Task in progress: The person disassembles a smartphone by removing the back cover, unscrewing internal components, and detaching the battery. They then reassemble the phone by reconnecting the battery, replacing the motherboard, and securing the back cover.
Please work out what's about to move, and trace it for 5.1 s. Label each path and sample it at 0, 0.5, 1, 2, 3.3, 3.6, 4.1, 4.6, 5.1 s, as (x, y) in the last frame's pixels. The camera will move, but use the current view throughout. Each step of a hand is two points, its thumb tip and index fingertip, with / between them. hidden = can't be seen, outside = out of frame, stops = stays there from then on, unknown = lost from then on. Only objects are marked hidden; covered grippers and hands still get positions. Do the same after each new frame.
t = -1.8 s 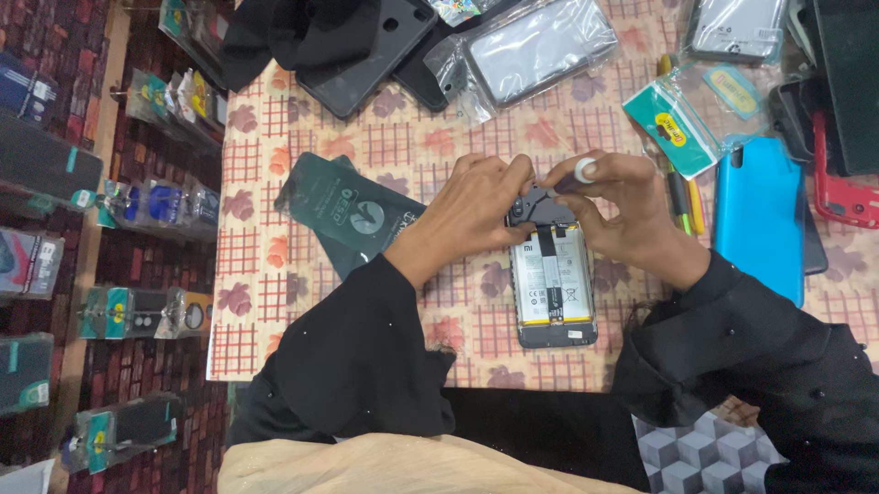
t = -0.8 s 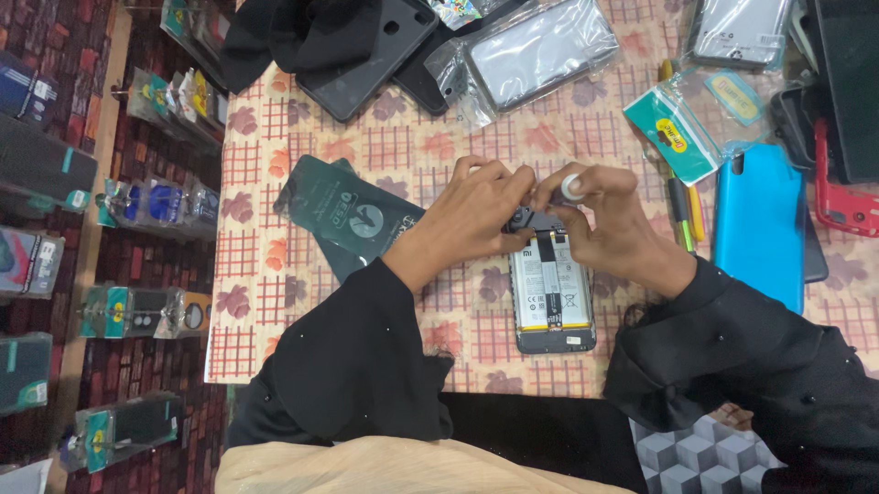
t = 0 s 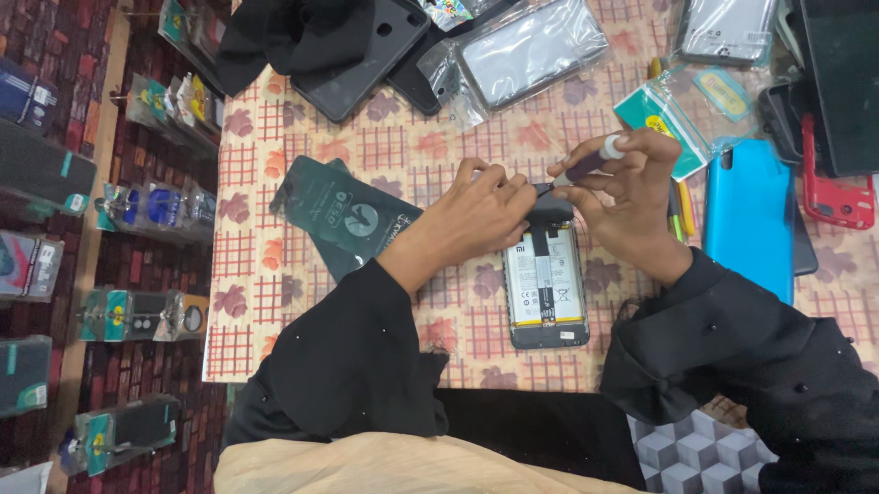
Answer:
purple and white screwdriver: (584, 166) (577, 174) (561, 212) (552, 214) (558, 207) (553, 200) (539, 202) (545, 206) (624, 165)
left hand: (521, 227)/(518, 197) (520, 243)/(523, 169) (515, 237)/(513, 190) (517, 229)/(515, 190) (512, 216)/(511, 197) stops
right hand: (562, 187)/(612, 147) (566, 191)/(611, 148) (550, 225)/(596, 197) (553, 231)/(578, 202) (557, 214)/(597, 182) (556, 213)/(595, 178) (552, 217)/(580, 178) (565, 221)/(585, 182) (646, 180)/(653, 107)

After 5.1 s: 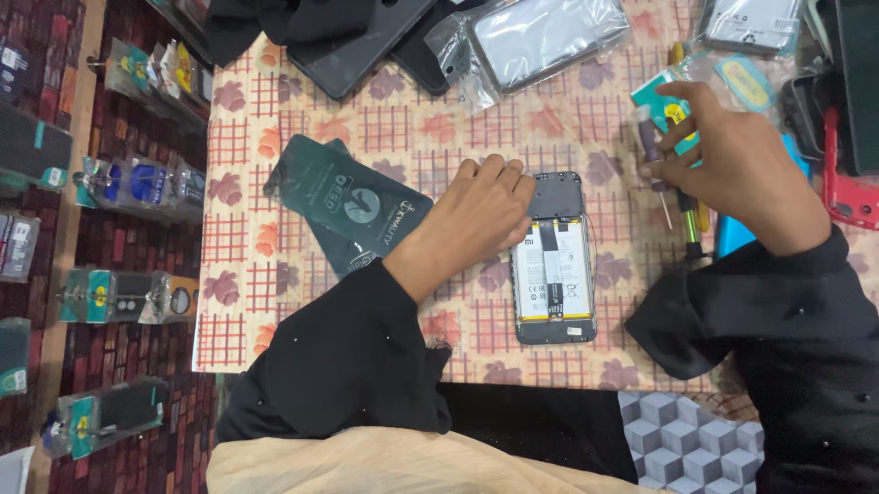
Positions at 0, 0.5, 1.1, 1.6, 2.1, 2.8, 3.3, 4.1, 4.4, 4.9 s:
purple and white screwdriver: (652, 154) (627, 165) stops
green and black screwdriver: (691, 220) (681, 201) (689, 144) hidden hidden (765, 232) (619, 216) (582, 204) (563, 211) (561, 225)
left hand: (522, 223)/(514, 185) (523, 224)/(515, 184) (524, 223)/(516, 183) (529, 220)/(520, 185) (527, 226)/(519, 182) (528, 225)/(523, 175) stops
right hand: (658, 171)/(670, 95) (681, 198)/(687, 141) (682, 167)/(688, 115) (747, 59)/(753, 53) (675, 85)/(683, 86) (692, 246)/(646, 216) (593, 216)/(651, 157) (562, 214)/(621, 185) (556, 220)/(616, 196) (557, 223)/(605, 200)

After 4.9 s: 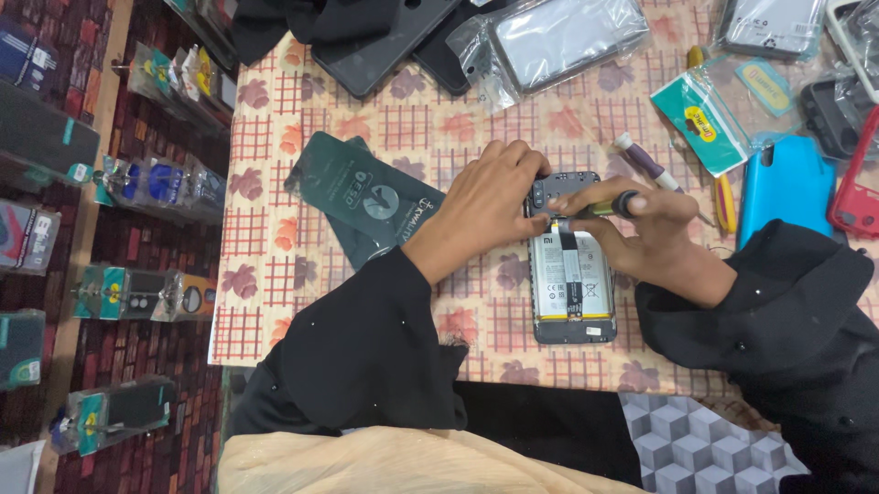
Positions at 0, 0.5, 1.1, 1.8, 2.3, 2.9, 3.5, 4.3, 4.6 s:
green and black screwdriver: (599, 209) (581, 198) (615, 166) (607, 150) (591, 161) (586, 164) (598, 164) (606, 152) (615, 139)
dark grey motherboard cover: (562, 192) (562, 192) (562, 192) (562, 192) (562, 192) (562, 192) (562, 192) (577, 198) (579, 197)
left hand: (542, 224)/(542, 174) (538, 230)/(542, 175) (534, 218)/(537, 187) (535, 210)/(539, 185) (533, 222)/(538, 191) (531, 218)/(537, 187) (537, 211)/(540, 186) (528, 205)/(522, 198) (527, 207)/(522, 195)
right hand: (572, 221)/(624, 196) (571, 226)/(601, 185) (598, 185)/(663, 145) (578, 172)/(637, 121) (577, 187)/(613, 140) (582, 196)/(618, 155) (592, 184)/(631, 145) (581, 178)/(640, 118) (586, 172)/(645, 106)

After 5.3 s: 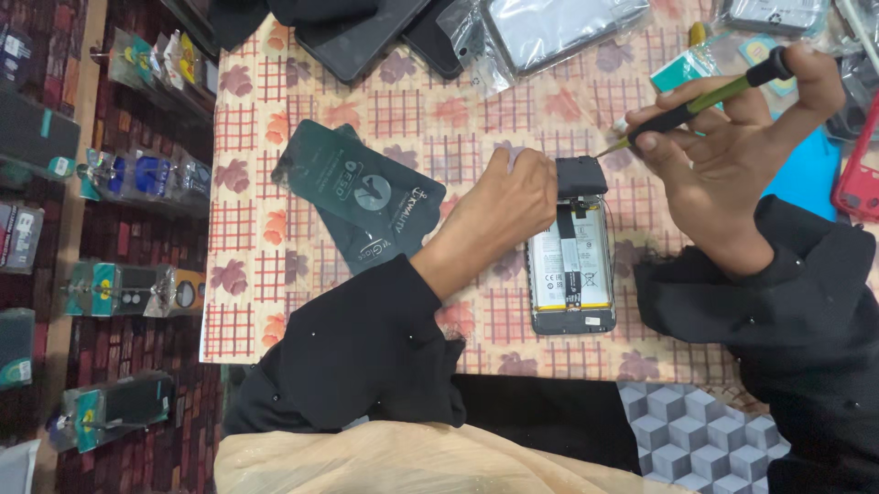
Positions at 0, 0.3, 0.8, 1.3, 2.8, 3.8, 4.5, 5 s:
green and black screwdriver: (694, 107) (741, 102) (686, 155) (670, 196) (659, 238) (632, 198) (705, 173) (694, 185)
dark grey motherboard cover: (577, 177) (566, 177) (470, 133) (453, 131) stops
phone motherboard: hidden (564, 184) (564, 184) (564, 184) (564, 184) (566, 185) (591, 163) (585, 181)
left hand: (521, 188)/(518, 179) (523, 175)/(542, 135) (430, 137)/(427, 123) (544, 222)/(551, 186) (535, 221)/(544, 183) (550, 240)/(546, 166) (551, 239)/(550, 136) (586, 210)/(565, 130)
right hand: (647, 128)/(776, 62) (677, 113)/(839, 80) (614, 176)/(641, 152) (626, 203)/(631, 196) (614, 243)/(610, 237) (596, 203)/(607, 167) (643, 169)/(690, 136) (630, 188)/(669, 148)

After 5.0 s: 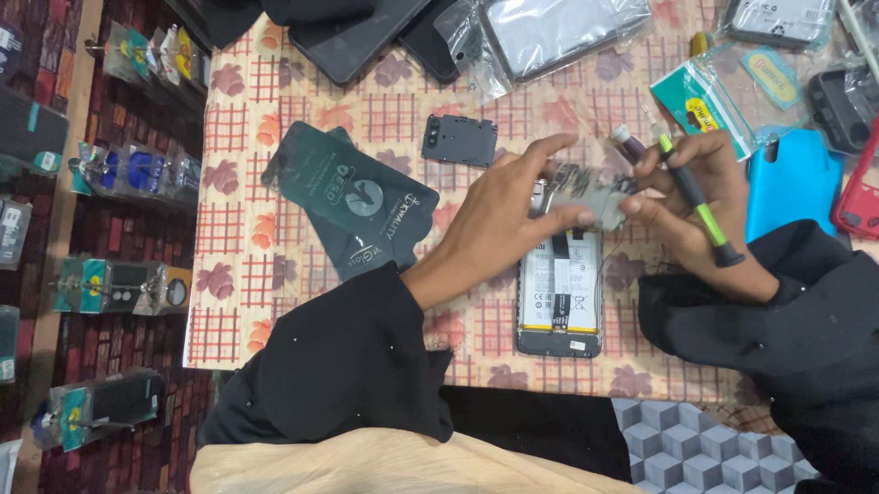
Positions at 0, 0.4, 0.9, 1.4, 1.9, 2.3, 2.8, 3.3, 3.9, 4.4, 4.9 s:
green and black screwdriver: (696, 200) (664, 223) (665, 230) (677, 249) (628, 364) (634, 340) (628, 354) (635, 327) (655, 324) (630, 361) (734, 197)
phone motherboard: (588, 195) (567, 190) (550, 146) (499, 96) (502, 106) stops
black speaker cover: (558, 344) (558, 344) (558, 344) (558, 344) (538, 341) (565, 327) hidden hidden hidden hidden hidden
left hand: (587, 223)/(568, 140) (565, 191)/(558, 172) (546, 156)/(539, 131) (492, 119)/(484, 67) (555, 184)/(559, 150) (563, 214)/(563, 184) (570, 242)/(557, 191) (557, 251)/(558, 189) (559, 252)/(558, 189) (558, 252)/(558, 189) (600, 320)/(611, 266)
right hand: (631, 201)/(673, 162) (604, 220)/(630, 191) (610, 223)/(637, 202) (604, 242)/(619, 217) (566, 354)/(575, 337) (575, 332)/(587, 327) (582, 351)/(589, 340) (585, 347)/(583, 324) (614, 333)/(598, 324) (598, 355)/(588, 336) (704, 165)/(721, 160)

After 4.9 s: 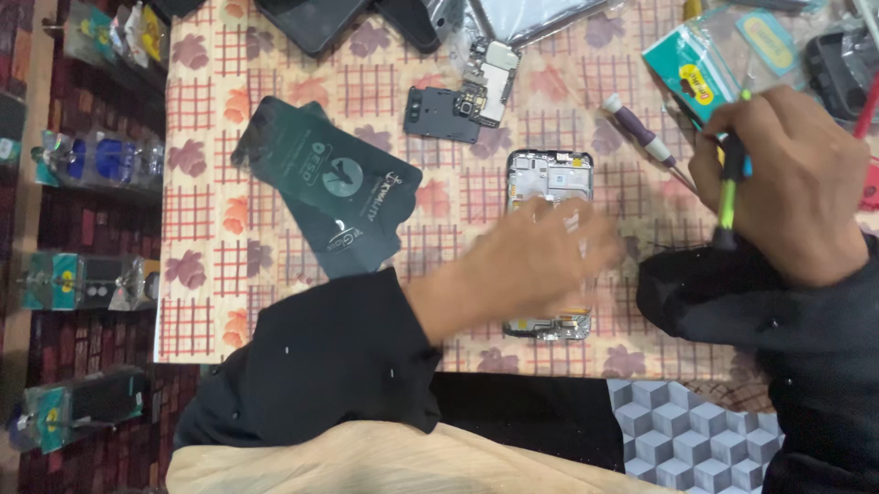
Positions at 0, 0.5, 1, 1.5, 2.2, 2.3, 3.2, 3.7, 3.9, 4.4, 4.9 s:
green and black screwdriver: (731, 176) (678, 221) (653, 260) (642, 289) (619, 351) (615, 352) (653, 328) (782, 174) (728, 165) (705, 172) (625, 233)
small charging board with antenna wire: (564, 328) (564, 328) (564, 328) (564, 328) (568, 320) (565, 320) (599, 307) (721, 145) (677, 121) stops
left hand: (593, 306)/(604, 251) (567, 352)/(590, 270) (555, 332)/(591, 227) (560, 330)/(588, 217) (546, 329)/(574, 181) (545, 329)/(574, 181) (545, 332)/(571, 185) (552, 317)/(575, 175) (557, 307)/(575, 179) (551, 273)/(582, 185) (515, 280)/(536, 198)
right hand: (701, 142)/(718, 137) (627, 187)/(643, 176) (603, 238)/(613, 228) (601, 267)/(610, 258) (603, 336)/(601, 319) (602, 336)/(595, 321) (640, 326)/(615, 307) (723, 153)/(764, 126) (720, 158)/(719, 128) (693, 174)/(688, 137) (596, 232)/(599, 205)

